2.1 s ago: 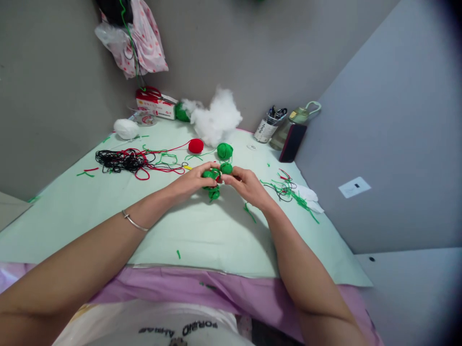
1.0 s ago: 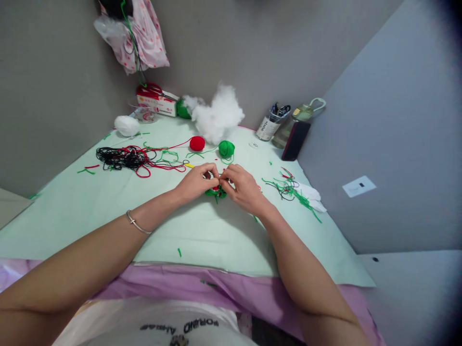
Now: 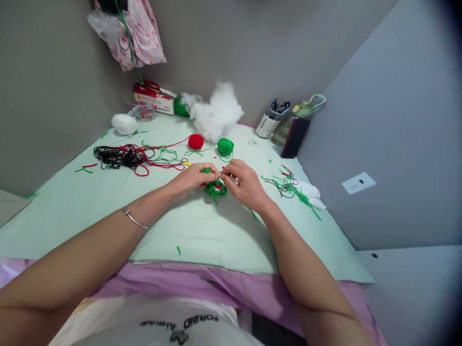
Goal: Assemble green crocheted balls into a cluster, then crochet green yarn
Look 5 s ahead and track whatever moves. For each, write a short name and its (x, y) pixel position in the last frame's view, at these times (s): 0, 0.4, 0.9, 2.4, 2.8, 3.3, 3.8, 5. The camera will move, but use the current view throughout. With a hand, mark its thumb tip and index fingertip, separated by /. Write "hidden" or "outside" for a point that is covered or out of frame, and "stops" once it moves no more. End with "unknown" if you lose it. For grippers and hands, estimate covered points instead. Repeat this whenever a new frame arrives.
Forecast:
green crocheted ball cluster with red trim: (214, 186) (217, 187) (214, 189) (215, 177) (216, 175) (216, 175) (215, 174) (215, 179)
metal yarn needle: hidden (221, 173) hidden (236, 153) (223, 168) (223, 169) hidden hidden
left hand: (220, 178)/(217, 181) (216, 181)/(211, 181) (217, 180)/(213, 181) (219, 157)/(217, 163) (215, 154)/(218, 161) (217, 157)/(218, 164) (216, 164)/(219, 156) (220, 170)/(216, 164)
right hand: (224, 175)/(222, 182) (227, 175)/(226, 182) (226, 177)/(223, 184) (238, 157)/(238, 160) (227, 169)/(227, 171) (227, 170)/(225, 173) (224, 169)/(226, 171) (223, 171)/(223, 171)

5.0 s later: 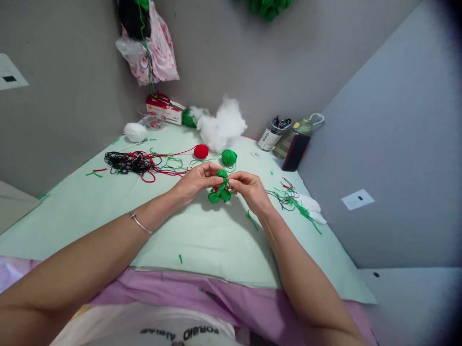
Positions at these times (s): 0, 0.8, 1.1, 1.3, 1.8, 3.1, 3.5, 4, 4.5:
green crocheted ball cluster with red trim: (220, 188) (220, 199) (224, 203) (226, 205) (222, 187) (220, 187) (217, 186) (218, 191) (217, 191)
left hand: (225, 181)/(222, 174) (229, 190)/(229, 187) (232, 192)/(232, 197) (232, 195)/(233, 199) (225, 182)/(227, 173) (226, 184)/(226, 173) (225, 179)/(226, 172) (228, 185)/(228, 178) (230, 187)/(229, 180)
right hand: (228, 181)/(227, 181) (228, 180)/(228, 183) (246, 167)/(247, 174) (256, 165)/(259, 171) (238, 174)/(237, 176) (228, 182)/(229, 183) (225, 183)/(228, 180) (226, 184)/(229, 182) (228, 187)/(227, 179)

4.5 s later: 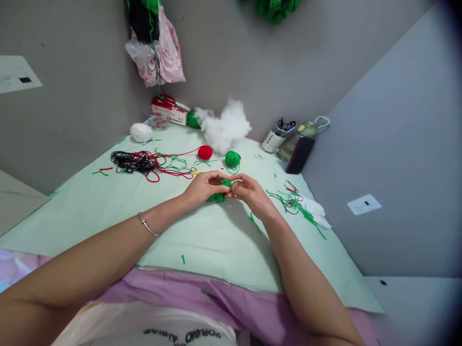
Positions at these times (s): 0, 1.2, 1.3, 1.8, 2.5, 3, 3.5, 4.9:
green crocheted ball cluster with red trim: (220, 192) (220, 203) (220, 197) (219, 188) (218, 188) (220, 187) (220, 189) (222, 208)
left hand: (234, 189)/(232, 181) (233, 191)/(234, 190) (230, 187)/(232, 182) (227, 180)/(228, 173) (227, 183)/(226, 174) (229, 188)/(227, 177) (230, 190)/(230, 180) (236, 193)/(230, 193)
right hand: (232, 189)/(231, 181) (253, 169)/(254, 173) (249, 172)/(249, 171) (238, 183)/(234, 184) (234, 183)/(234, 184) (231, 184)/(231, 185) (237, 187)/(234, 187) (250, 170)/(254, 175)

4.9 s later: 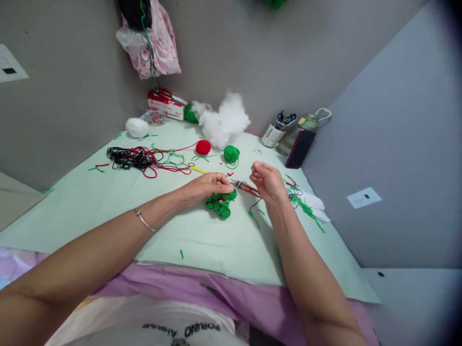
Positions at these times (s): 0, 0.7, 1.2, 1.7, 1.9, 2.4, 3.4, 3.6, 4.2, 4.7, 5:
green crocheted ball cluster with red trim: (220, 203) (217, 194) (215, 196) (215, 197) (216, 199) (216, 197) (209, 184) (212, 187) (213, 189) (215, 198) (215, 200)
left hand: (235, 188)/(228, 188) (231, 180)/(223, 182) (232, 178)/(224, 185) (232, 178)/(223, 187) (231, 174)/(221, 183) (230, 182)/(225, 182) (220, 164)/(216, 168) (223, 167)/(217, 171) (226, 169)/(224, 175) (233, 181)/(227, 183) (234, 180)/(227, 188)
right hand: (249, 165)/(253, 170) (234, 175)/(236, 177) (228, 177)/(232, 182) (224, 179)/(229, 183) (228, 176)/(231, 179) (231, 177)/(234, 178) (217, 186)/(221, 193) (221, 178)/(224, 181) (227, 173)/(228, 183) (228, 178)/(231, 180) (250, 164)/(253, 167)

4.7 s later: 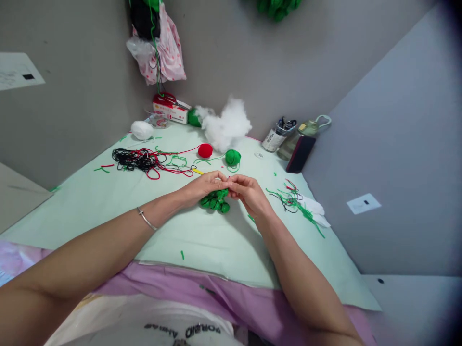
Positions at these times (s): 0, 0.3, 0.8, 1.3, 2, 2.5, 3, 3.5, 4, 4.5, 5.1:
green crocheted ball cluster with red trim: (216, 200) (216, 202) (215, 198) (219, 202) (218, 197) (217, 193) (218, 193) (222, 193) (217, 190) (214, 185) (216, 185)
red thread snips: (261, 197) (261, 197) (261, 197) (261, 197) (261, 197) (245, 186) (240, 177) (232, 182) (245, 178) (232, 179) (257, 192)
left hand: (234, 183)/(228, 185) (235, 182)/(228, 190) (230, 176)/(228, 190) (233, 185)/(231, 190) (228, 191)/(232, 184) (225, 186)/(231, 173) (223, 187)/(234, 170) (225, 192)/(240, 175) (226, 182)/(230, 164) (218, 169)/(223, 163) (220, 170)/(223, 169)
right hand: (229, 180)/(232, 182) (251, 167)/(253, 170) (232, 185)/(227, 178) (242, 171)/(244, 181) (249, 171)/(247, 174) (249, 189)/(245, 187) (236, 184)/(233, 180) (231, 182)/(231, 193) (242, 175)/(241, 187) (228, 188)/(225, 187) (222, 185)/(216, 185)

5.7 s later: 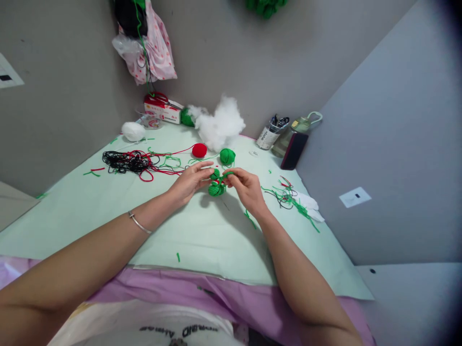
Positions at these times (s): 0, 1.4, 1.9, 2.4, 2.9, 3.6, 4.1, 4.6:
green crocheted ball cluster with red trim: (217, 184) (233, 176) (233, 180) (219, 197) (212, 184) outside hidden hidden
left hand: (215, 170)/(215, 163) (226, 178)/(229, 173) (229, 186)/(232, 192) (227, 178)/(225, 173) (227, 164)/(221, 167) (204, 138)/(203, 140) (202, 172)/(200, 174) unknown
right hand: (229, 175)/(223, 175) (251, 161)/(252, 168) (249, 164)/(250, 169) (226, 174)/(228, 180) (219, 174)/(225, 177) (279, 0)/outside unknown

